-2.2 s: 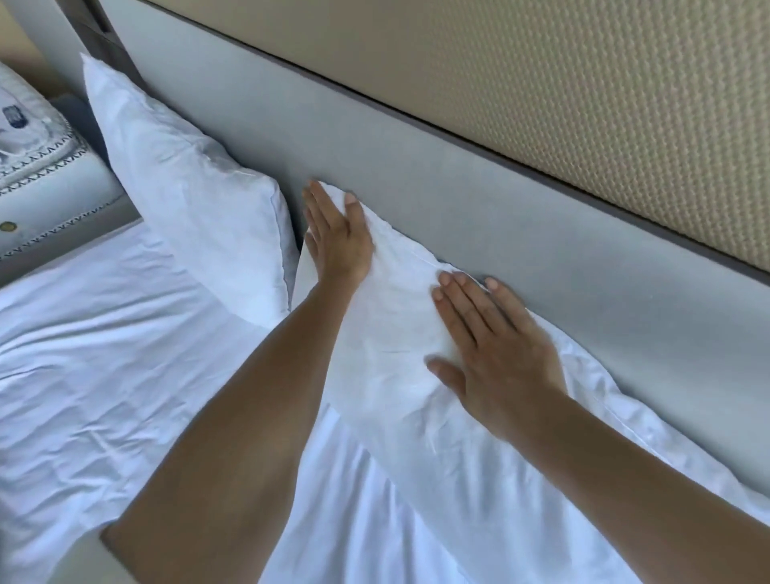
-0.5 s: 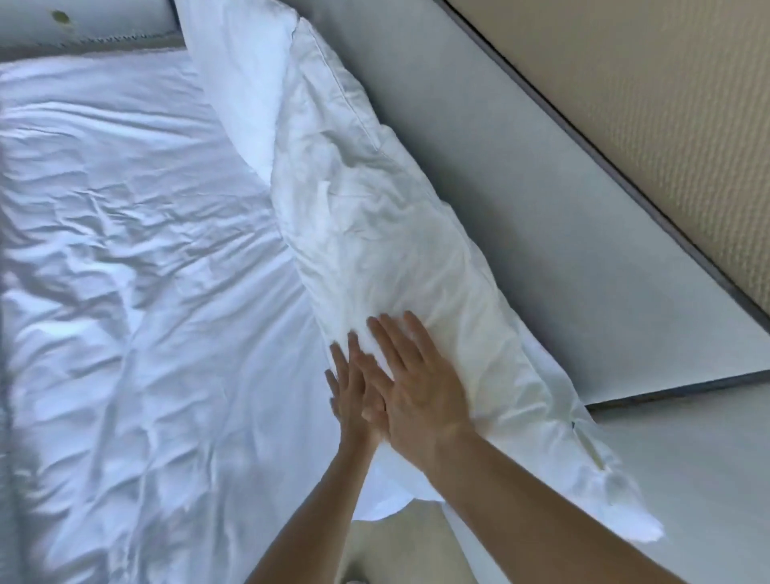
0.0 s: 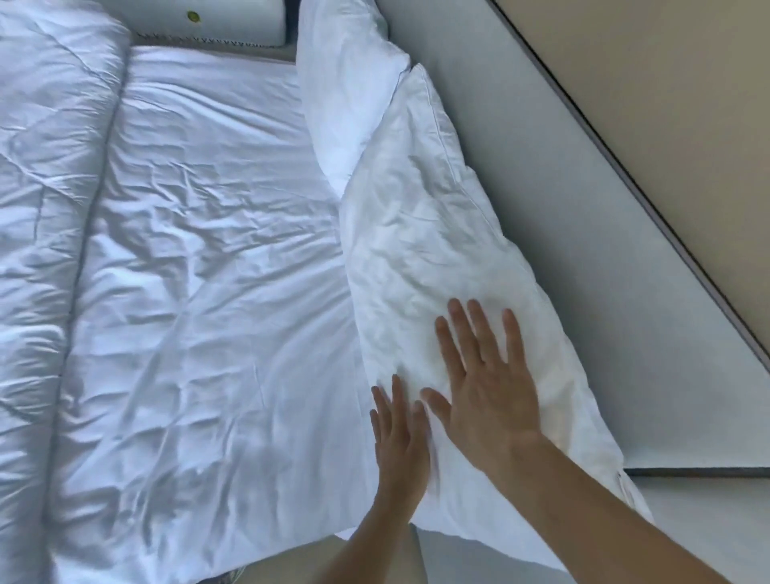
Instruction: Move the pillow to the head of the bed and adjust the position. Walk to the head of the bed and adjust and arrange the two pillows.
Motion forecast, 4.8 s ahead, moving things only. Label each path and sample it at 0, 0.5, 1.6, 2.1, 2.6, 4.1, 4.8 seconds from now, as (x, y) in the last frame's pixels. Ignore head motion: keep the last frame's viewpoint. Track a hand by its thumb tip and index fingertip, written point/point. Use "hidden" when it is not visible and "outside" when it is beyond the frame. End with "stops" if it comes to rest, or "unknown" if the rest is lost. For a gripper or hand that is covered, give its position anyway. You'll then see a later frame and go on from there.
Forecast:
white pillow: (463, 319) (428, 262) (545, 426) (504, 424) (478, 409) hidden hidden
left hand: (421, 401)/(394, 371) (378, 275)/(364, 259) (509, 510)/(464, 458) (434, 501)/(415, 456) (431, 578)/(426, 510) unknown
right hand: (420, 377)/(449, 307) (375, 266)/(373, 228) (492, 477)/(496, 402) (500, 512)/(518, 439) (502, 518)/(518, 439) unknown

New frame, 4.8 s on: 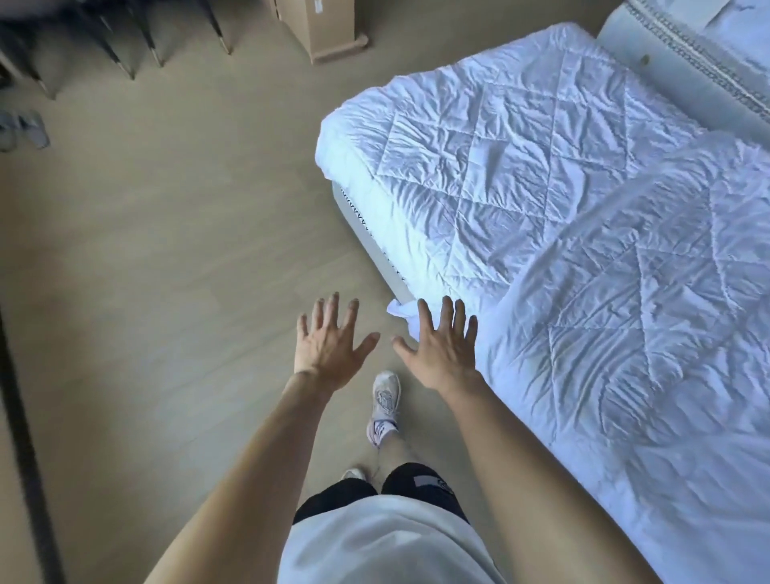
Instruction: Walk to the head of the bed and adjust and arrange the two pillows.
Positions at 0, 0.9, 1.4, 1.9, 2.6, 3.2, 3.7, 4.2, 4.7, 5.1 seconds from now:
left hand: (375, 331)/(352, 298) (283, 142)/(259, 132) (238, 54)/(223, 53) outside outside outside outside outside outside outside
right hand: (396, 335)/(424, 300) (313, 132)/(335, 112) (268, 59)/(295, 47) (280, 6)/(305, 0) outside outside outside outside outside outside

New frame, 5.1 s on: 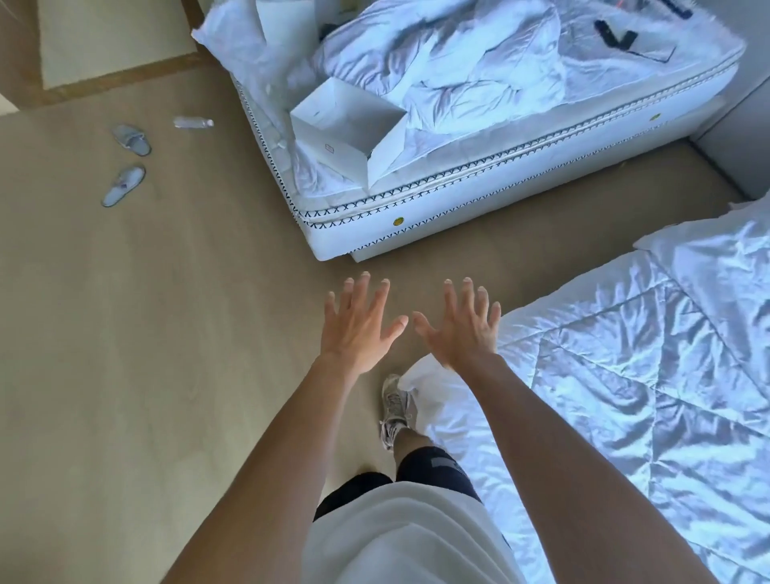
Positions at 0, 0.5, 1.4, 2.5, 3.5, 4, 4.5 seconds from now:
left hand: (402, 316)/(381, 279) (460, 213)/(446, 184) (578, 114)/(585, 101) outside outside outside outside
right hand: (417, 311)/(451, 280) (485, 216)/(521, 204) (608, 126)/(647, 140) outside outside outside outside

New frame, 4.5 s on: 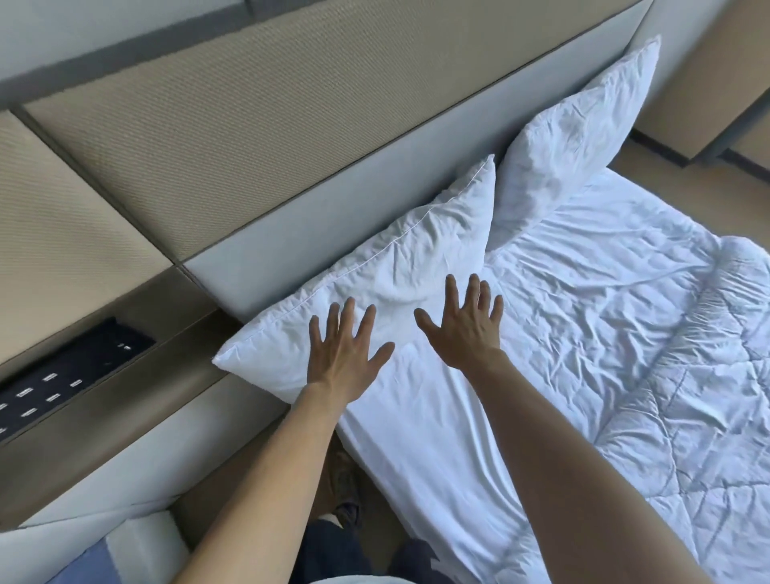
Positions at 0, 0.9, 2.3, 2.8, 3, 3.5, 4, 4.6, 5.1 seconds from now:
white pillow: (373, 289) (376, 306) (373, 297) (373, 294) (368, 299) (369, 310) (378, 299) (355, 308) (349, 304)
left hand: (389, 341)/(368, 303) (382, 269)/(358, 254) (295, 276)/(280, 298) (295, 271)/(299, 285) (283, 271)/(272, 292) (276, 290)/(263, 308) (294, 281)/(281, 299) (378, 317)/(391, 290) (380, 293)/(392, 264)
right hand: (421, 309)/(454, 275) (437, 204)/(449, 201) (449, 168)/(468, 176) (457, 164)/(473, 174) (444, 169)/(462, 178) (426, 191)/(446, 196) (445, 176)/(463, 184) (441, 196)/(447, 178) (443, 212)/(458, 229)

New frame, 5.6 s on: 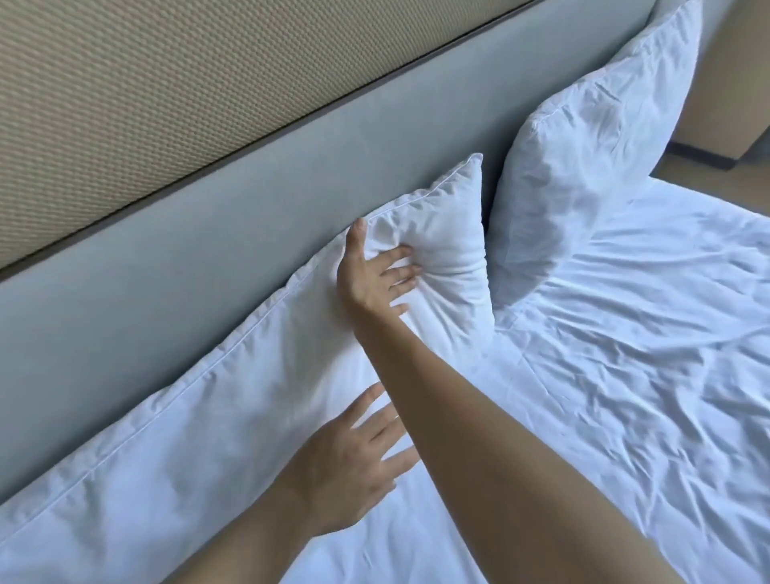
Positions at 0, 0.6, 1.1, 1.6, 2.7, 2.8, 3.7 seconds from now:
white pillow: (283, 403) (359, 340) (371, 327) (339, 367) (234, 461) (233, 461) (367, 341)
left hand: (381, 480)/(402, 449) (462, 356)/(481, 318) (437, 292)/(459, 261) (389, 378)/(410, 340) (113, 567)/(161, 494) (133, 571)/(169, 499) (432, 340)/(461, 303)
right hand: (355, 220)/(400, 249) (515, 323)/(514, 307) (452, 310)/(472, 315) (410, 373)/(432, 370) (130, 555)/(189, 508) (155, 566)/(183, 519) (452, 333)/(473, 330)

